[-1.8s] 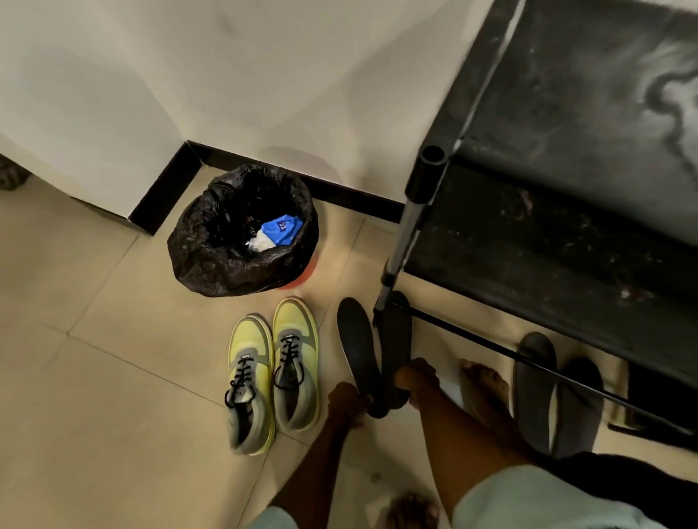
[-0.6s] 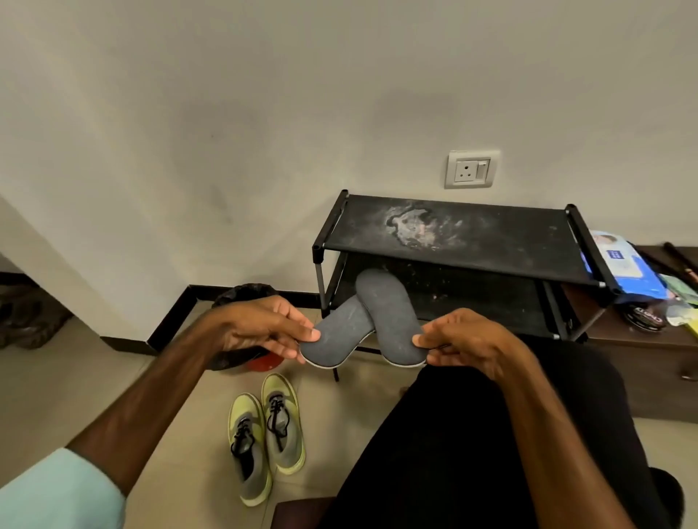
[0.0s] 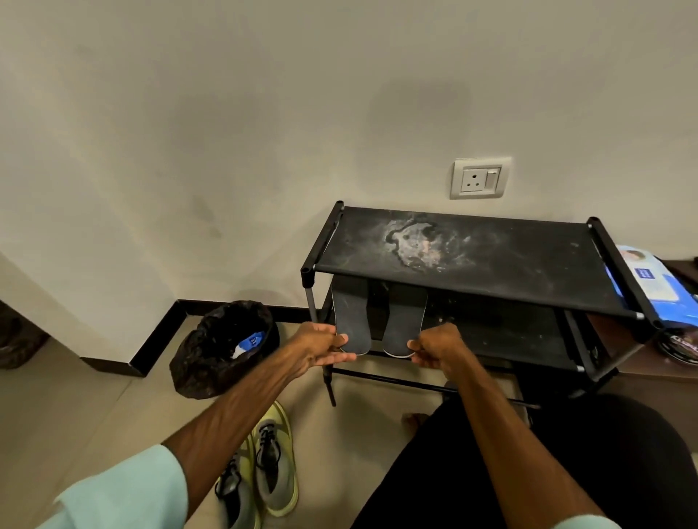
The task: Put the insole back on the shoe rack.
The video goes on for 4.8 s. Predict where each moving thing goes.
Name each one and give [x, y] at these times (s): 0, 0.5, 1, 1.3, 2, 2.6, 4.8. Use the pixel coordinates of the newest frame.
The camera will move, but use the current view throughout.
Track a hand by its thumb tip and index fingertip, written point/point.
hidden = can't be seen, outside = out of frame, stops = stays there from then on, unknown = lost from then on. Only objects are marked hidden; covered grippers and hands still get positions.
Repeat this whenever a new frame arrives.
dark gray insole: [490, 408] [490, 408] [490, 408] [490, 408] [490, 408] [490, 408] [502, 439]
left hand: [349, 343]/[343, 334] [350, 330]/[346, 331] [359, 344]/[355, 350] [355, 344]/[349, 346] [354, 337]/[346, 337] [356, 338]/[352, 342] [480, 454]/[455, 442]
right hand: [413, 346]/[414, 346] [399, 337]/[398, 333] [398, 347]/[401, 344] [395, 348]/[398, 344] [395, 349]/[397, 341] [395, 348]/[398, 339] [525, 487]/[529, 494]

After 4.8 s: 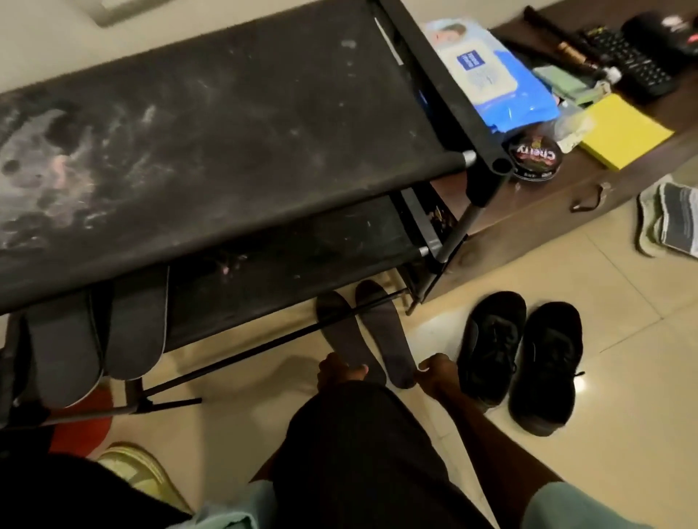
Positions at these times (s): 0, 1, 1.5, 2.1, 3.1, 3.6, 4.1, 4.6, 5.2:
dark gray insole: [347, 335] [351, 335] [337, 340] [232, 376] [232, 290] [257, 265] [269, 267] stops
dark gray insole: [386, 333] [384, 332] [403, 345] [372, 328] [385, 246] [352, 235] [353, 242] stops
left hand: [368, 367]/[342, 365] [370, 374]/[353, 374] [336, 337]/[336, 343] [126, 410]/[185, 440] [233, 354]/[243, 336] [275, 300]/[269, 312] [295, 304]/[284, 324] [299, 298]/[290, 317] [296, 304]/[288, 318]
right hand: [417, 375]/[423, 376] [403, 378]/[420, 371] [416, 343]/[419, 349] [467, 286]/[460, 297] [423, 288]/[424, 281] [379, 240]/[377, 241] [365, 274]/[376, 280] [366, 272]/[376, 277] [370, 274]/[381, 275]

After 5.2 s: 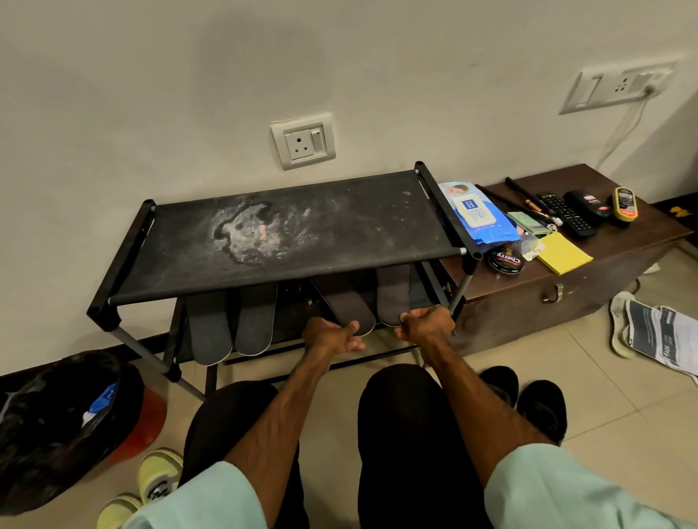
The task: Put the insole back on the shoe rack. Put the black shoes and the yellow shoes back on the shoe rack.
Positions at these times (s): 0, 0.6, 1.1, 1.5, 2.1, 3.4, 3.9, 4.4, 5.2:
black sneaker: [498, 387] [498, 387] [498, 387] [498, 387] [499, 406] [546, 387] [551, 282] [339, 207] [341, 205]
black sneaker: [542, 410] [542, 410] [542, 410] [542, 410] [551, 422] [600, 414] [674, 298] [417, 183] [399, 190]
left hand: [358, 325]/[349, 336] [356, 325]/[346, 339] [475, 296]/[465, 316] [535, 387]/[523, 379] [486, 453]/[480, 438] [586, 400]/[531, 379] [680, 323]/[547, 274] [379, 248]/[328, 222] [376, 245]/[338, 219]
right hand: [404, 316]/[411, 318] [415, 308]/[419, 321] [489, 312]/[497, 324] [543, 412]/[558, 424] [513, 480]/[534, 474] [565, 398]/[592, 392] [610, 285]/[695, 273] [417, 208]/[450, 202] [396, 217]/[418, 208]

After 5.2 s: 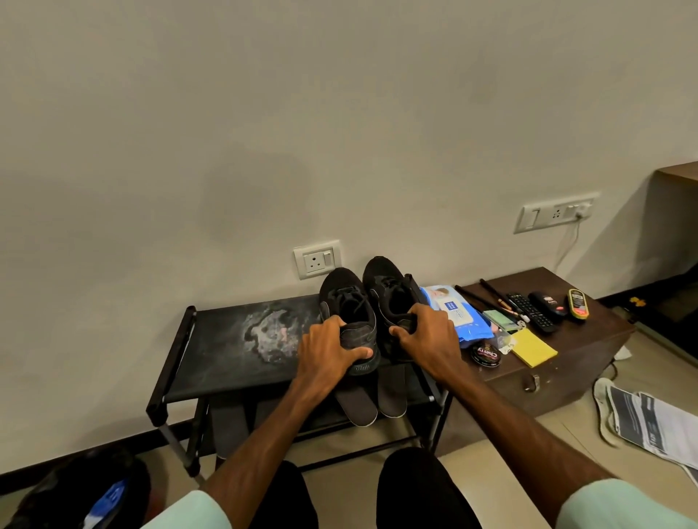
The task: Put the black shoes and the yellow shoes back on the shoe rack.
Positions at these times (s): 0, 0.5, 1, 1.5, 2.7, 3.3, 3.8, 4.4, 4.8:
yellow and gray sneaker: hidden hidden hidden outside outside outside outside [8, 479] [181, 341]
yellow and gray sneaker: hidden hidden hidden outside outside outside outside [123, 413] [243, 316]
left hand: [377, 352]/[348, 330] [373, 350]/[343, 331] [317, 339]/[300, 322] [135, 528]/[109, 519] outside outside outside outside [168, 384]/[140, 388]
right hand: [391, 328]/[407, 321] [393, 329]/[409, 318] [326, 334]/[322, 318] outside outside outside outside [148, 445]/[165, 395] [244, 352]/[260, 323]

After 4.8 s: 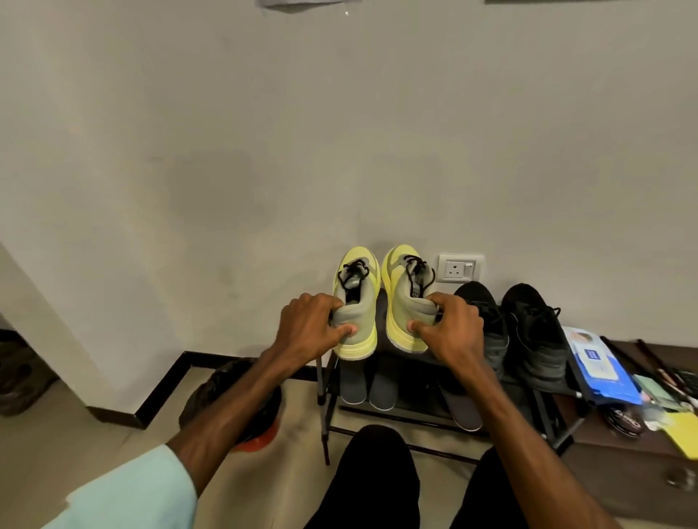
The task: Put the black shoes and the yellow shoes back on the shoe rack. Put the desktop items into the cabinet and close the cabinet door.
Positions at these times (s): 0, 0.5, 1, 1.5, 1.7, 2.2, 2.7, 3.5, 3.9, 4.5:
yellow and gray sneaker: [356, 302] [368, 310] [367, 313] [368, 313] [368, 313] [361, 308] [361, 308] [361, 308] hidden hidden
yellow and gray sneaker: [408, 298] [420, 310] [421, 315] stops
brown cabinet door with latch: [622, 480] [622, 480] [622, 480] [622, 480] [622, 480] [622, 480] [622, 480] [622, 480] [607, 471] [643, 502]
left hand: [355, 328]/[334, 324] [372, 323]/[358, 314] [371, 326]/[362, 306] [371, 328]/[363, 310] [370, 327]/[365, 308] [437, 318]/[441, 305] [555, 348]/[559, 340] [653, 481]/[665, 472] [637, 522]/[646, 490] [667, 506]/[669, 482]
right hand: [406, 324]/[421, 307] [417, 329]/[425, 313] [420, 338]/[428, 316] [419, 340]/[428, 317] [419, 342]/[428, 315] [477, 312]/[482, 305] [581, 359]/[579, 352] [681, 495]/[678, 496] [679, 476]/[688, 475] outside

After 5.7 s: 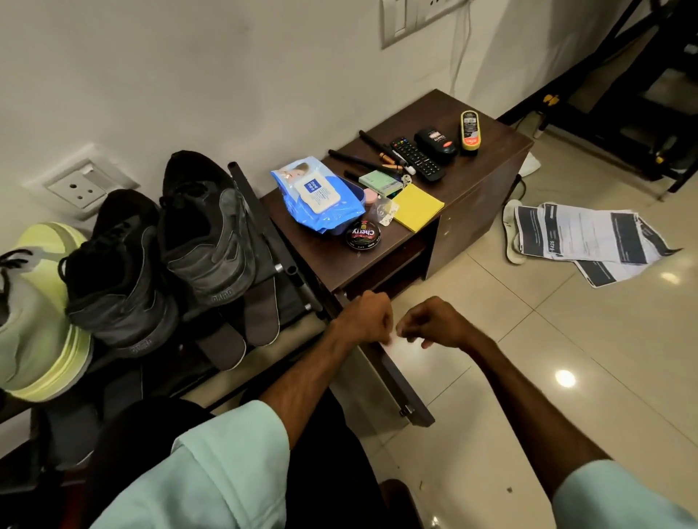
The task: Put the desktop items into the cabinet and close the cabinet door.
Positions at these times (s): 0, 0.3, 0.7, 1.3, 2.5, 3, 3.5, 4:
plain brown cabinet door: [476, 213] [476, 213] [488, 212] [519, 224] [555, 207] stops
yellow sticky note pad: [416, 207] [416, 207] [416, 207] [416, 207] [416, 207] [416, 209] [432, 231] [430, 235]
left hand: [389, 335]/[387, 328] [406, 285]/[409, 270] [411, 286]/[412, 252] [426, 291]/[434, 262] [420, 257]/[421, 240] [380, 251]/[367, 234] [391, 236]/[340, 235] [391, 249]/[349, 239]
right hand: [402, 331]/[400, 333] [421, 274]/[418, 259] [444, 264]/[439, 247] [513, 278]/[521, 283] [435, 228]/[432, 226] [416, 222]/[420, 235] [436, 249]/[441, 252] [431, 254]/[428, 256]

